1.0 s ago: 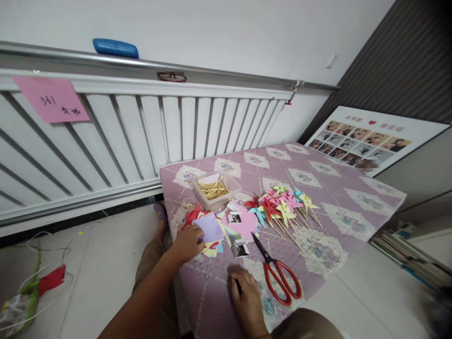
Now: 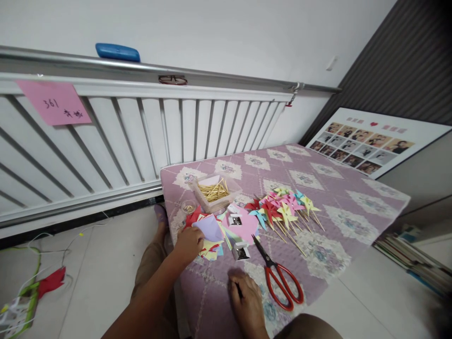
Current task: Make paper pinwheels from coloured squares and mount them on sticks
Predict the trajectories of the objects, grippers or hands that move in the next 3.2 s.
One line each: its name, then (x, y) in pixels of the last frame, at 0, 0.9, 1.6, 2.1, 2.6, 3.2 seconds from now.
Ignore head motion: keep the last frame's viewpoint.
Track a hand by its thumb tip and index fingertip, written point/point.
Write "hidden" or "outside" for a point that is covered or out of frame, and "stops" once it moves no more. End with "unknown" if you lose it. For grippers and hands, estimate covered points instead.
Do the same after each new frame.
lavender paper square: (208, 228) (206, 224) (205, 223) (196, 216) (224, 282) (235, 285)
left hand: (201, 240)/(204, 241) (197, 230)/(198, 233) (196, 233)/(199, 236) (179, 225)/(184, 230) (203, 285)/(211, 282) (220, 299)/(221, 283)
right hand: (234, 283)/(229, 279) (234, 282)/(230, 280) (199, 258)/(198, 241) (201, 260)/(199, 244) (241, 277)/(226, 272) (241, 287)/(236, 277)

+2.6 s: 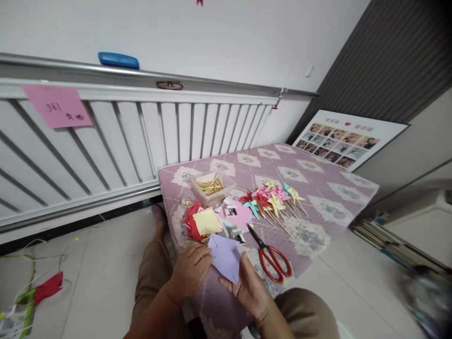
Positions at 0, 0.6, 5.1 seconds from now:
lavender paper square: (225, 256) (233, 260) (208, 249)
left hand: (208, 260)/(214, 258) (223, 271)/(222, 262) (210, 247)/(210, 250)

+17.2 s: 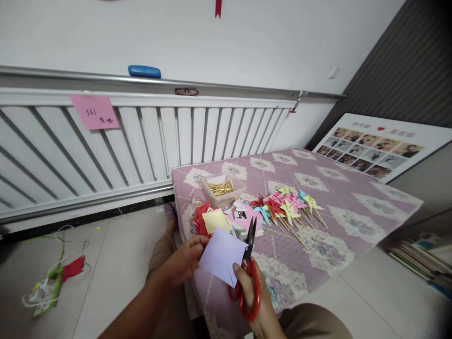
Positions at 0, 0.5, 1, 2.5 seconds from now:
lavender paper square: (223, 255) (233, 267) stops
red-handled scissors: (247, 261) (261, 281) (271, 310) (245, 330)
left hand: (207, 249)/(211, 249) (233, 276)/(233, 267) (231, 281)/(227, 274) (232, 274)/(228, 269)
right hand: (233, 261)/(236, 257) (243, 277)/(247, 271) (261, 314)/(255, 292) (242, 338)/outside

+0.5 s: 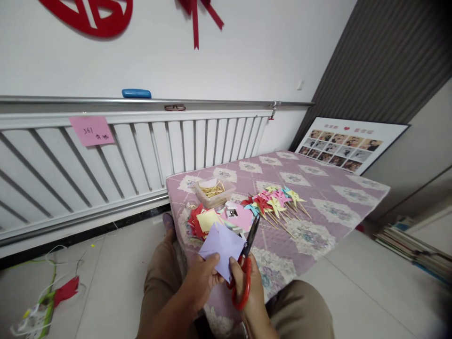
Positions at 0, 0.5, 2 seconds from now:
lavender paper square: (222, 249) (219, 252) (224, 259)
red-handled scissors: (245, 256) (255, 280) (238, 308)
left hand: (222, 254)/(222, 250) (220, 259)/(218, 256) (225, 262)/(222, 259)
right hand: (230, 254)/(234, 252) (246, 282)/(243, 269) (235, 312)/(233, 332)

